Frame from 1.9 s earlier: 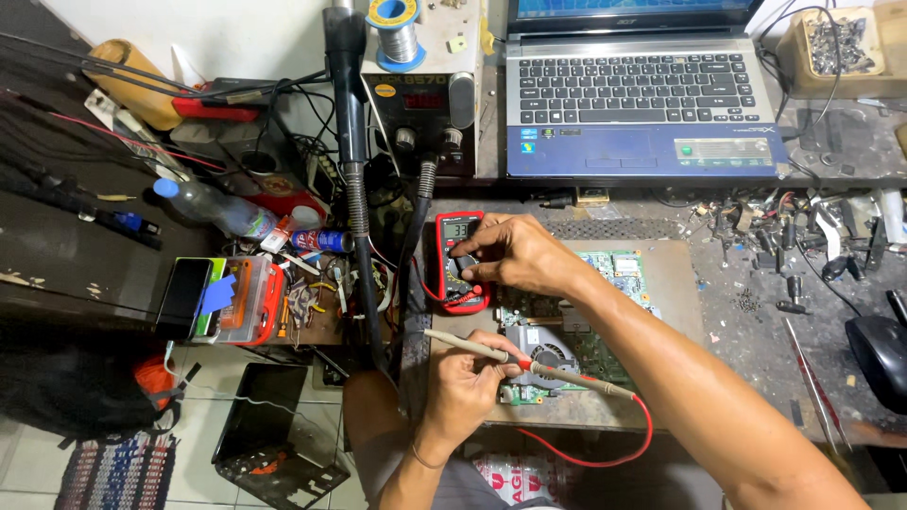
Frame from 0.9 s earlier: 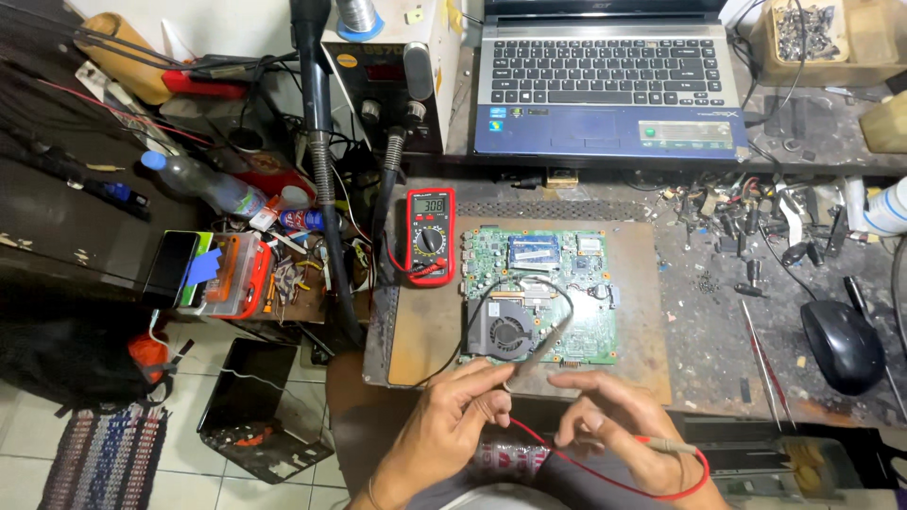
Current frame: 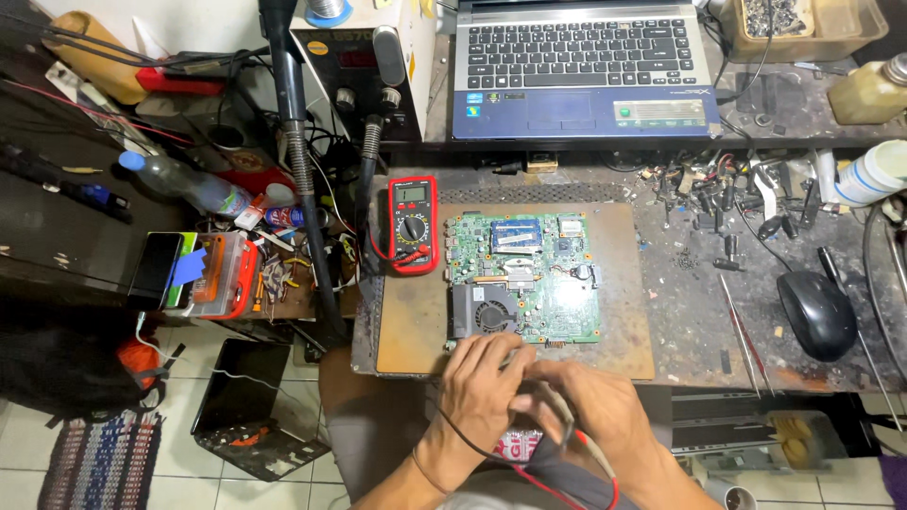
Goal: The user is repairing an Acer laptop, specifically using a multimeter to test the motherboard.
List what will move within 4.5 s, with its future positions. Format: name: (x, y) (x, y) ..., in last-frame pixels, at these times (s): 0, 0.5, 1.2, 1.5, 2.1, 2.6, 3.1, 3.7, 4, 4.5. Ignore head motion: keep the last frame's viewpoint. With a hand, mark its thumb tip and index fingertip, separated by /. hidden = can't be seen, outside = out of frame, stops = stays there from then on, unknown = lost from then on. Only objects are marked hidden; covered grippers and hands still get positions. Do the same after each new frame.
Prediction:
multimeter probe with red lead: (594, 453) (600, 424) (608, 383) (586, 371) (590, 364) (620, 285) (615, 271) (610, 310) stops
multimeter probe with black lead: (546, 390) (633, 365) (475, 301) (502, 307) (549, 321) (605, 248) (608, 232) (612, 263) stops
left hand: (512, 368)/(529, 357) (514, 486)/(559, 460) (492, 315)/(501, 319) (509, 327)/(511, 321) (515, 338)/(509, 319) (393, 224)/(392, 214) (417, 233)/(409, 211) (418, 232)/(407, 212) (419, 231)/(409, 213) (410, 226)/(409, 213)
right hand: (525, 400)/(533, 374) (606, 349)/(601, 324) (540, 346)/(537, 317) (521, 343)/(522, 299) (525, 340)/(520, 332) (568, 251)/(570, 246) (574, 232)/(572, 229) (577, 267)/(573, 259) (574, 266)/(570, 259) (569, 267)/(565, 259)

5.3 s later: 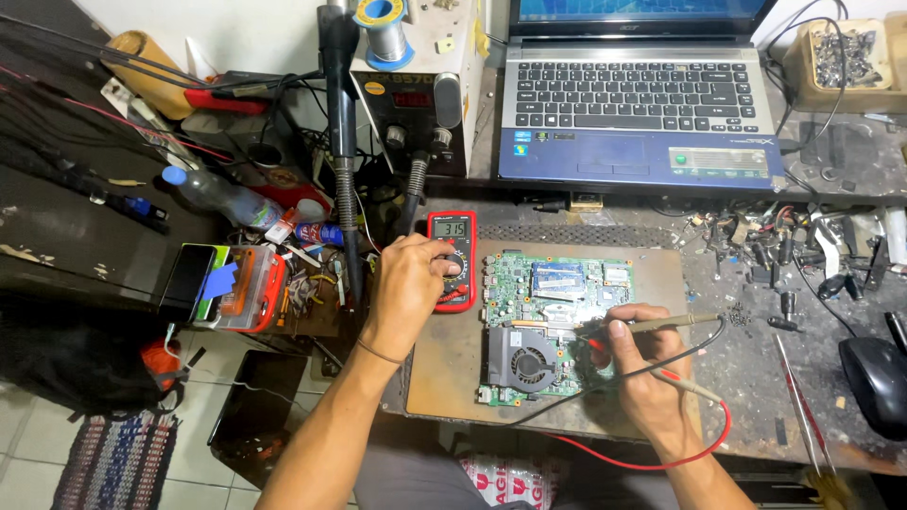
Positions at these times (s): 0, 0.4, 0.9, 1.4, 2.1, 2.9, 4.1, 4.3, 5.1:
left hand: (440, 260)/(454, 248) (446, 260)/(455, 250) (457, 281)/(464, 282) (463, 288)/(450, 277) (459, 265)/(461, 262) (459, 265)/(460, 260) (461, 263)/(460, 259) (460, 262)/(461, 254) (452, 316)/(463, 303)

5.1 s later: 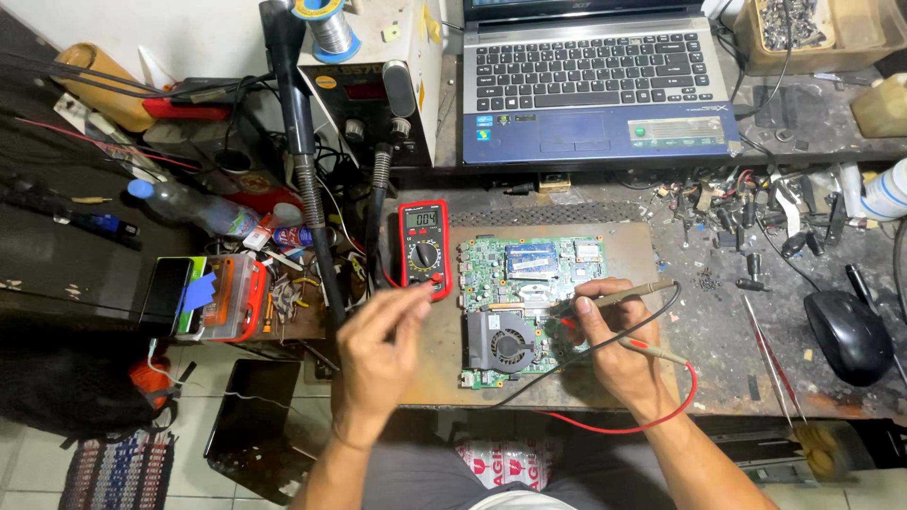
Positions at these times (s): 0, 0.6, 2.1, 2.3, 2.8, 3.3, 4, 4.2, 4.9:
multimeter probe with red lead: (628, 341) (485, 463) (697, 350) (688, 359) stops
multimeter probe with black lead: (622, 295) (457, 464) (690, 303) stops
left hand: (423, 304)/(432, 290) (521, 507)/(505, 441) (417, 366)/(424, 354) (429, 352)/(435, 338) (406, 264)/(413, 253) (420, 256)/(426, 244) (429, 261)/(429, 253) stops
right hand: (584, 302)/(579, 295) (444, 430)/(416, 414) (645, 304)/(633, 310) (638, 312)/(627, 314) (648, 308)/(637, 310) (643, 307)/(633, 309) stops

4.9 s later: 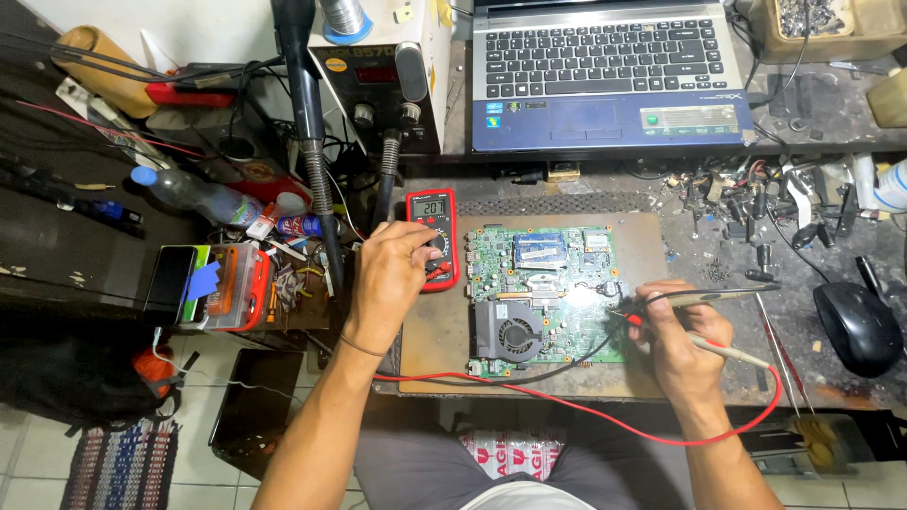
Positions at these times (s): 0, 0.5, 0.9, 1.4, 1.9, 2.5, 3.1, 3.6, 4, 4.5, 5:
left hand: (439, 247)/(439, 237) (441, 250)/(441, 238) (440, 249)/(440, 237) (440, 247)/(440, 236) (443, 248)/(446, 245) stops

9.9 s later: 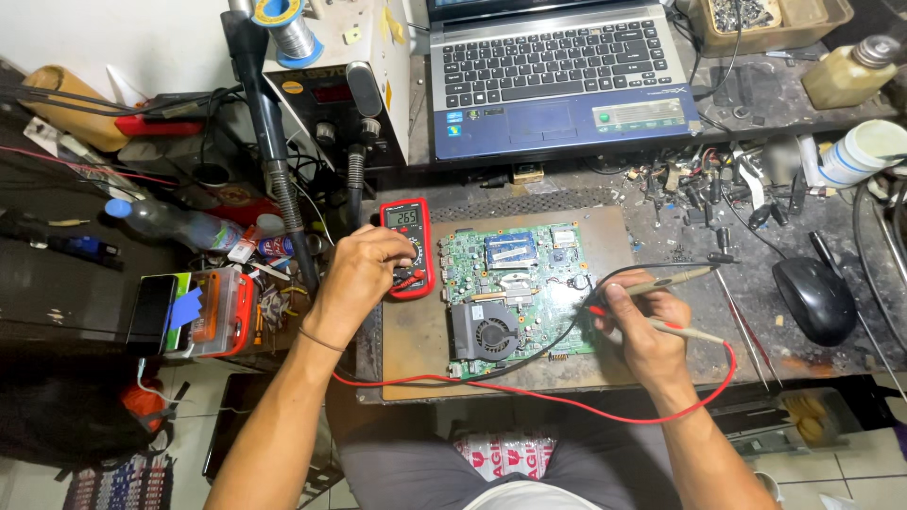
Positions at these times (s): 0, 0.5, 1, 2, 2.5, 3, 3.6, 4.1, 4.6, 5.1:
multimeter probe with red lead: (662, 327) (662, 326) (662, 328) (610, 415) (599, 310) (572, 288) (570, 290) (569, 291) (570, 294) (587, 293)
multimeter probe with black lead: (655, 285) (657, 284) (656, 285) (548, 388) (440, 360) (492, 368) (497, 367) (498, 365) (497, 360) (466, 379)
left hand: (410, 253)/(418, 261) (412, 258)/(421, 257) (410, 253)/(420, 250) (502, 351)/(539, 327) (472, 352)/(495, 339) (514, 368)/(523, 335) (518, 366)/(524, 340) (520, 365)/(524, 334) (520, 366)/(524, 320) (501, 369)/(524, 342)
right hand: (615, 288)/(603, 292) (615, 287)/(603, 292) (616, 287)/(605, 290) (581, 399)/(554, 362) (625, 312)/(573, 261) (584, 296)/(560, 279) (592, 295)/(562, 284) (593, 297)/(565, 282) (589, 297)/(567, 283) (564, 296)/(557, 279)

